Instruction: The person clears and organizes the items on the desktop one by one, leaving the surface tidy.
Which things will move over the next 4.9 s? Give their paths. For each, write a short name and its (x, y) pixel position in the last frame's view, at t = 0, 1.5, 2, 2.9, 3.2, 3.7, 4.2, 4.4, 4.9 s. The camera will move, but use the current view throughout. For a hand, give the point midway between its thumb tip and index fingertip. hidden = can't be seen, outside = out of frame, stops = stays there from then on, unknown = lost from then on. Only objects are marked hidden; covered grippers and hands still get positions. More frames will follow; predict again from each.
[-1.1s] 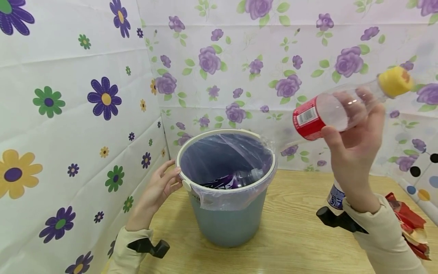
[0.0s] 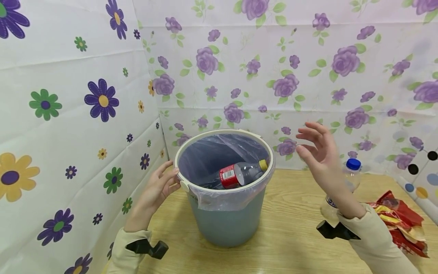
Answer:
clear bottle with blue label and blue cap: (344, 187) (342, 189) (341, 189) (340, 179) (336, 171) (334, 162) (326, 157) (324, 155) (322, 143)
right hand: (299, 135) (345, 165) (340, 170) (338, 164) (337, 156) (338, 149) (333, 143) (332, 141) (331, 127)

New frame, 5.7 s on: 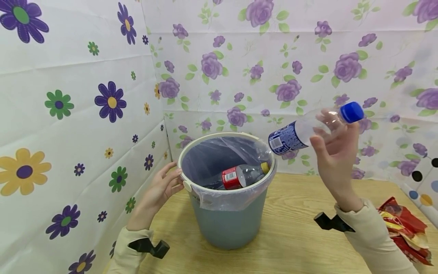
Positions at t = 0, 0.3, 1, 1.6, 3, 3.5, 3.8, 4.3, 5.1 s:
clear bottle with blue label and blue cap: (303, 131) (275, 142) (237, 162) stops
crumpled red snack bag: (398, 227) (398, 227) (398, 227) (398, 227) hidden hidden hidden (381, 221) (362, 181)
right hand: (319, 122) (290, 135) (296, 145) (327, 165) unknown

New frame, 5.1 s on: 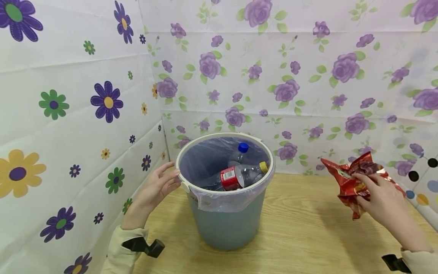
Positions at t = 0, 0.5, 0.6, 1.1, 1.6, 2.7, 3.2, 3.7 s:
crumpled red snack bag: (360, 181) (353, 170) (351, 170) (345, 168) (336, 164) (307, 146) (292, 139) hidden
right hand: (348, 185) (342, 175) (340, 174) (333, 173) (325, 169) (305, 152) (293, 146) unknown

